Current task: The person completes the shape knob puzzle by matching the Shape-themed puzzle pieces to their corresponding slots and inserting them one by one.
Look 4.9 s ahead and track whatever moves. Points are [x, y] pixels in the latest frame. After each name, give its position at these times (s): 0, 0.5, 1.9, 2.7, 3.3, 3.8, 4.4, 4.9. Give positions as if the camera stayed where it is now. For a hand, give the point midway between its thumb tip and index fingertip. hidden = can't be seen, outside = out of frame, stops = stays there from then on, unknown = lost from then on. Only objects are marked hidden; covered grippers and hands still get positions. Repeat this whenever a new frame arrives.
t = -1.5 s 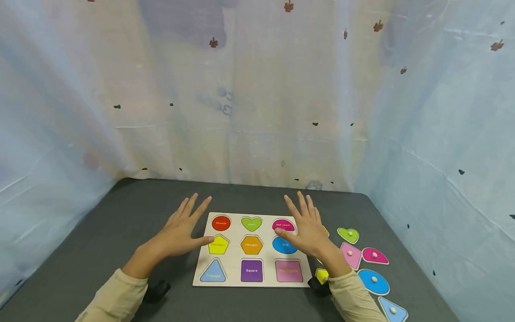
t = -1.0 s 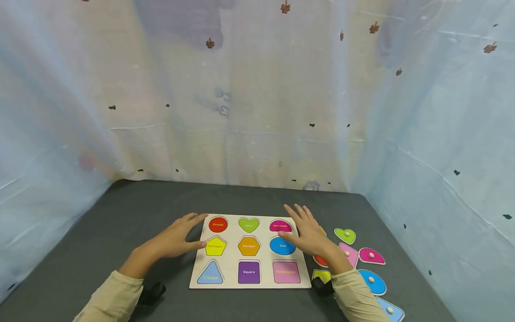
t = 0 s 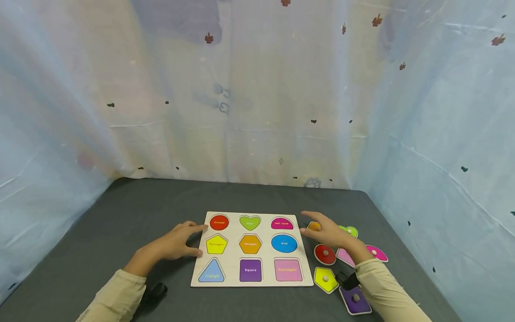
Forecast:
red circle puzzle piece: [324, 254] [324, 254] [325, 252] [292, 227] [273, 220] [256, 217] [234, 217] [221, 220]
right hand: [298, 222] [308, 222] [322, 253] [290, 228] [270, 221] [253, 218] [230, 217] [216, 219]

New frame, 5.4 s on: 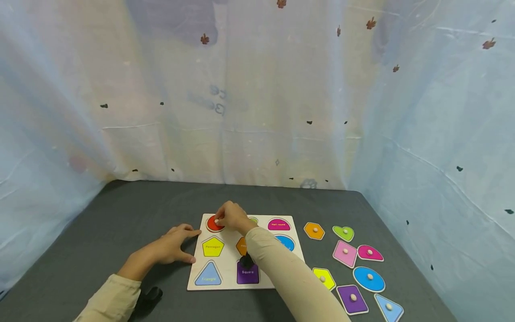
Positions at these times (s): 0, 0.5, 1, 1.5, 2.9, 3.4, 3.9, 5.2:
right hand: [211, 223] [210, 225] [223, 220] [241, 220] [316, 222] [332, 226] [344, 233] [344, 231]

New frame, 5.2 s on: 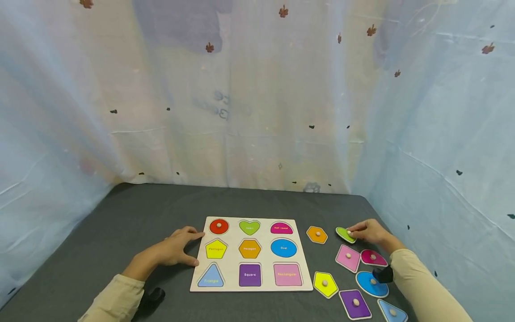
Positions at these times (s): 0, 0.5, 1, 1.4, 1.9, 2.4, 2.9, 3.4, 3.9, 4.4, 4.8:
green heart puzzle piece: [346, 234] [339, 229] [323, 225] [315, 224] [301, 225] [288, 224] [277, 225] [269, 224] [261, 223] [254, 224] [250, 225]
right hand: [347, 234] [339, 228] [323, 224] [314, 223] [301, 224] [289, 223] [276, 225] [267, 223] [260, 223] [253, 224] [249, 225]

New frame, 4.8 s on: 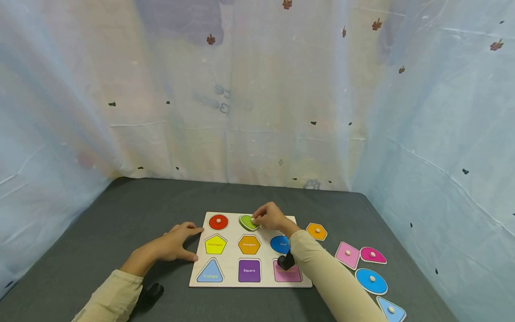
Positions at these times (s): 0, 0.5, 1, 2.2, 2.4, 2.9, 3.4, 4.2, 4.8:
right hand: [249, 222] [246, 223] [246, 223] [257, 221] [259, 221] [269, 221] [282, 224] [305, 231] [323, 237]

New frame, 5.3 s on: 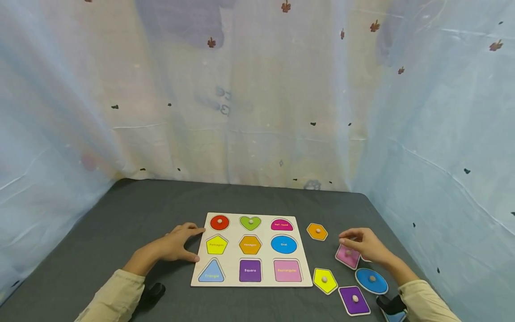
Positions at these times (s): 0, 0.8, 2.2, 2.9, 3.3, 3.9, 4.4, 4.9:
magenta semicircle puzzle piece: [369, 258] [369, 258] [373, 255] [373, 255] [376, 252] [369, 247] [362, 243] [352, 241]
right hand: [338, 241] [357, 246] [370, 256] [371, 256] [373, 252] [366, 248] [358, 244] [348, 242]

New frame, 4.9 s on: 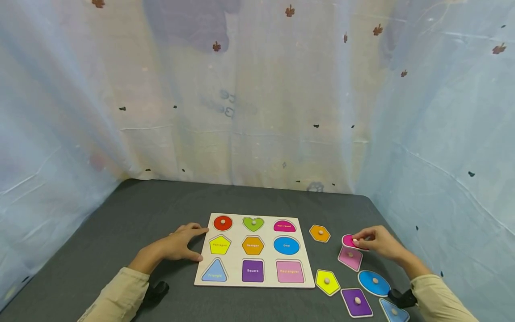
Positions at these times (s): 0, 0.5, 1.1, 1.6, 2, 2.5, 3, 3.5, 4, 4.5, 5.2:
magenta semicircle puzzle piece: [354, 242] [345, 240] [334, 235] [325, 234] [317, 233] [309, 230] [301, 228] [293, 226] [286, 225] stops
right hand: [350, 243] [342, 240] [331, 236] [321, 234] [313, 233] [305, 231] [297, 227] [289, 225] [284, 226] stops

